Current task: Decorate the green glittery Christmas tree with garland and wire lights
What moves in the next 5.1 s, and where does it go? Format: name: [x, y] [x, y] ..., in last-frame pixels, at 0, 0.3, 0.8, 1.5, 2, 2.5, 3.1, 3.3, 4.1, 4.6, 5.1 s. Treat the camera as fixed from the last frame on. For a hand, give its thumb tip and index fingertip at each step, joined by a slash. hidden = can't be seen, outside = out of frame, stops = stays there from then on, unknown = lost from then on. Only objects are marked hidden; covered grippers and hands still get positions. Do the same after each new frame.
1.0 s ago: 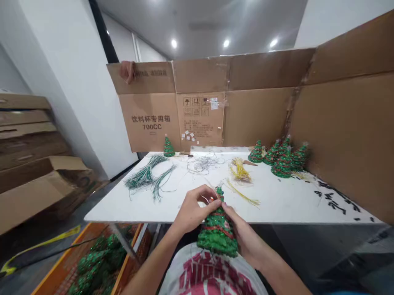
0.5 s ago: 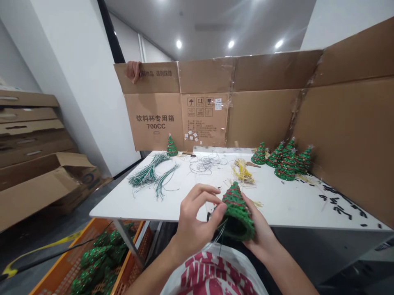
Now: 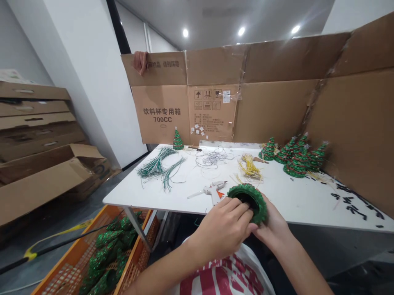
green glittery Christmas tree with red garland: [247, 202] [243, 200] [242, 196] [242, 196] [243, 197] [248, 195] [256, 195] [257, 194] [265, 191] [254, 196] [247, 199]
left hand: [258, 229]/[254, 217] [275, 254]/[245, 216] [266, 253]/[249, 213] [262, 246]/[252, 207] [265, 246]/[254, 206] [283, 259]/[252, 211] [276, 253]/[256, 210] [264, 234]/[258, 210] [229, 205]/[234, 212] [240, 209]/[240, 199] [234, 204]/[234, 210]
right hand: [249, 192]/[248, 192] [249, 191]/[241, 188] [253, 186]/[241, 181] [254, 186]/[240, 182] [255, 187]/[243, 181] [260, 185]/[248, 180] [272, 185]/[260, 180] [274, 183]/[259, 177] [295, 186]/[269, 177] [273, 189]/[253, 183] [264, 191]/[254, 194]

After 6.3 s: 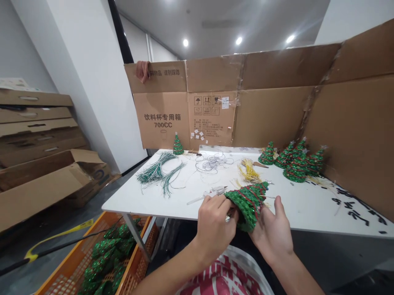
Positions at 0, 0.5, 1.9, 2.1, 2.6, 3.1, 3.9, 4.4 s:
green glittery Christmas tree with red garland: [248, 202] [250, 202] [251, 202] [252, 200] [247, 194] [200, 168] [193, 164] [208, 168]
white hot glue gun with orange trigger: [213, 193] [213, 193] [213, 193] [213, 193] [213, 193] [213, 197] [245, 195] [251, 201]
left hand: [232, 207]/[235, 215] [233, 208]/[236, 219] [239, 221]/[240, 229] [247, 216]/[246, 220] [243, 200]/[244, 204] [194, 171]/[196, 179] [191, 176]/[191, 179] [212, 195]/[206, 193]
right hand: [267, 192]/[252, 196] [275, 193]/[261, 194] [264, 192]/[253, 182] [265, 192]/[255, 181] [262, 186]/[250, 180] [215, 199]/[222, 200] [235, 197]/[231, 193] [238, 202]/[229, 202]

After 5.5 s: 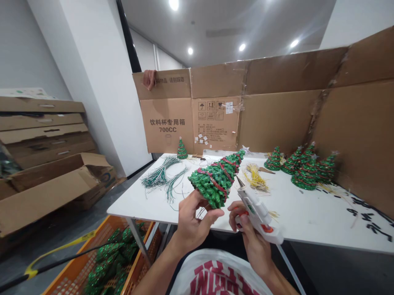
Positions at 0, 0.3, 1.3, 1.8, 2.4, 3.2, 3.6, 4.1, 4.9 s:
green glittery Christmas tree with red garland: [216, 179] [217, 179] [217, 180] [218, 181] [219, 181] [219, 181] [218, 181] [218, 181] [202, 173]
white hot glue gun with orange trigger: [257, 211] [260, 212] [258, 212] [258, 212] [259, 212] [259, 213] [259, 213] [259, 213] [249, 199]
left hand: [223, 211]/[217, 202] [226, 213]/[219, 203] [229, 215]/[221, 204] [230, 216]/[222, 204] [231, 218]/[223, 204] [230, 217]/[223, 204] [229, 218]/[220, 207] [230, 217]/[221, 207] [201, 192]/[200, 191]
right hand: [241, 212]/[233, 209] [245, 213]/[235, 212] [243, 212]/[235, 211] [243, 213]/[234, 212] [242, 213]/[234, 214] [243, 214]/[234, 214] [242, 213]/[234, 214] [242, 213]/[234, 215] [238, 203]/[236, 197]

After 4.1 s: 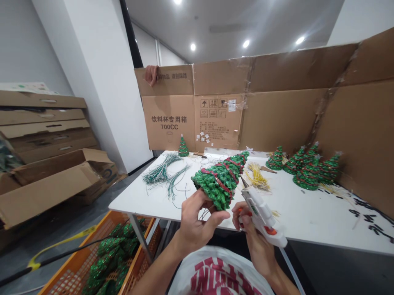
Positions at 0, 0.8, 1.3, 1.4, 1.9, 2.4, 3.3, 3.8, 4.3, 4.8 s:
green glittery Christmas tree with red garland: [220, 179] [204, 171] [208, 173] [211, 175] [235, 186] [233, 182] [253, 203] [260, 209] [259, 212] [257, 212]
white hot glue gun with orange trigger: [261, 212] [251, 198] [235, 199] [234, 199] [244, 208] stops
left hand: [231, 216]/[223, 206] [203, 191]/[202, 189] [207, 188]/[206, 184] [207, 189]/[208, 185] [225, 207]/[225, 201] [218, 195]/[221, 193] [246, 215]/[246, 214] [247, 219]/[255, 219] [258, 221]/[251, 228] [257, 219]/[248, 232]
right hand: [243, 212]/[235, 213] [239, 202]/[237, 196] [235, 205]/[239, 201] [235, 203]/[240, 199] [275, 195]/[259, 183] [290, 185]/[258, 189] [277, 196]/[261, 185] [281, 206]/[270, 192] [277, 210]/[272, 194] [275, 208]/[267, 190]

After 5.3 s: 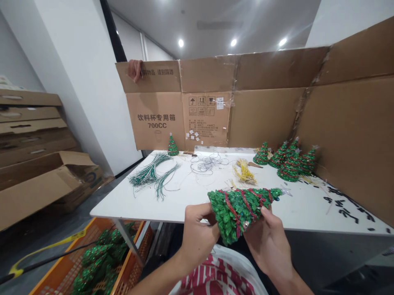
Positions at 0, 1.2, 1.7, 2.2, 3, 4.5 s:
green glittery Christmas tree with red garland: [241, 210] [244, 207] [225, 192] [231, 196] [233, 197] [240, 198]
left hand: [238, 218]/[226, 232] [224, 206]/[235, 216] [214, 193]/[219, 199] [225, 204]/[226, 212] [227, 209]/[232, 206] [234, 227]/[238, 216]
right hand: [257, 203]/[251, 186] [259, 200]/[259, 185] [251, 199]/[250, 203] [253, 202]/[252, 199] [255, 203]/[253, 202] [263, 208]/[262, 206]

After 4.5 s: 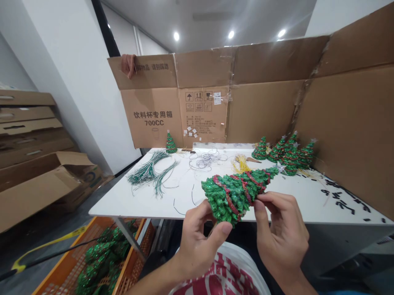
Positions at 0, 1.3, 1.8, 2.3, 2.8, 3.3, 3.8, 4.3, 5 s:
left hand: [229, 222]/[233, 211] [231, 227]/[232, 214] [231, 227]/[232, 214] [231, 226]/[231, 216] [231, 226]/[233, 213] [230, 223]/[233, 205] [230, 221]/[234, 206] [230, 221]/[234, 206] [221, 212]/[230, 203]

